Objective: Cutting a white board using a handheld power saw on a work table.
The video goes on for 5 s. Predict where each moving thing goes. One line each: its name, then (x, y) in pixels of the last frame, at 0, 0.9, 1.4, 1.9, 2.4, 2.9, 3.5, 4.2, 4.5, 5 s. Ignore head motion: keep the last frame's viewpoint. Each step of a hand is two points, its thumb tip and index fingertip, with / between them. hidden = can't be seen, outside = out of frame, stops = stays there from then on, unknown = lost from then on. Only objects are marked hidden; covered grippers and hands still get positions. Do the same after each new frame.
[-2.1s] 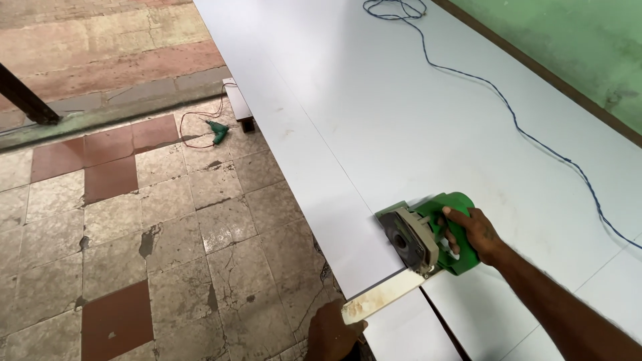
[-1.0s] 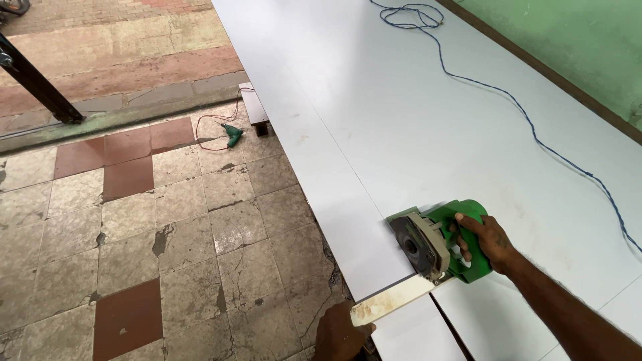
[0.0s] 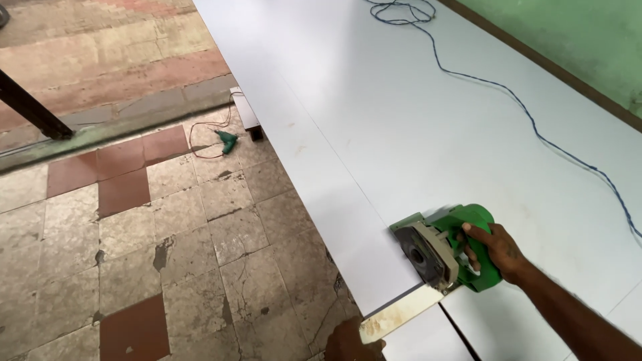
left hand: (384, 352)/(369, 330) (378, 358)/(355, 333) (379, 354)/(356, 327) (377, 353)/(358, 328) (376, 352)/(360, 326) (375, 347)/(357, 323) (375, 346)/(359, 325) (374, 342)/(359, 324) stops

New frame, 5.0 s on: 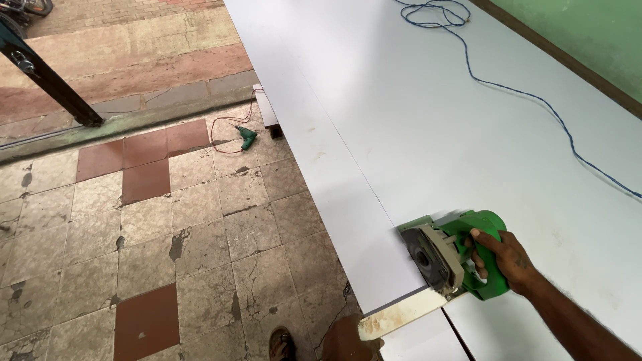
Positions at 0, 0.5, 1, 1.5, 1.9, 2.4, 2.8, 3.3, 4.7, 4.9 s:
green circular saw with white edge guide: (452, 256) (451, 254) (450, 253) (450, 252) (450, 251) (449, 250) (450, 249) (447, 247) stops
left hand: (380, 345)/(365, 326) (380, 343)/(367, 325) (380, 341)/(365, 323) (380, 340)/(363, 320) (380, 339)/(365, 319) (380, 338)/(365, 319) (380, 338)/(364, 317) (380, 336)/(365, 316) (377, 329)/(362, 308) (377, 329)/(361, 308)

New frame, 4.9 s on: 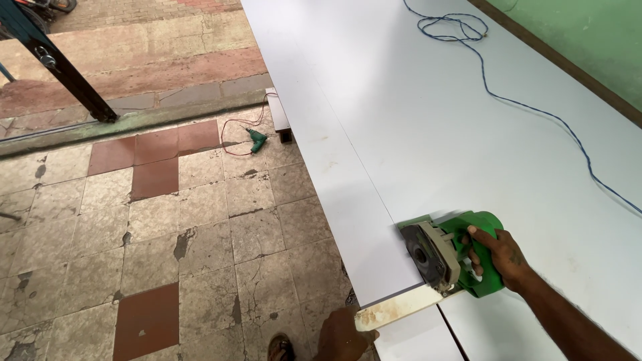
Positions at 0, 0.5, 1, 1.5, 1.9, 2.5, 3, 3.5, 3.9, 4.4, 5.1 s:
green circular saw with white edge guide: (449, 255) (447, 251) (446, 250) (445, 249) (444, 248) (443, 246) (443, 245) (441, 241) stops
left hand: (377, 336)/(362, 315) (376, 335)/(361, 316) (376, 333)/(360, 315) (374, 331)/(359, 313) (374, 329)/(357, 312) (372, 328)/(358, 311) (373, 326)/(357, 310) (371, 322)/(357, 308) (372, 322)/(355, 308) (371, 320)/(354, 306) (371, 319)/(352, 301)

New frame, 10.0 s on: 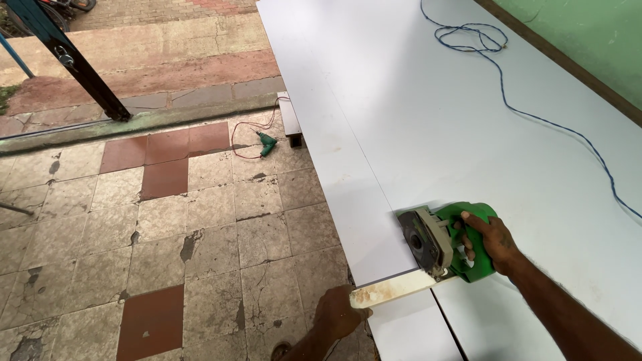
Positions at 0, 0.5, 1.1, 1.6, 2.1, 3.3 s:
green circular saw with white edge guide: (443, 241) (443, 241) (444, 240) (445, 239) (447, 239) (468, 227)
left hand: (371, 315)/(355, 298) (370, 315)/(356, 298) (371, 314)/(355, 298) (371, 313)/(359, 297) (373, 313)/(357, 296) (390, 360)/(409, 345)

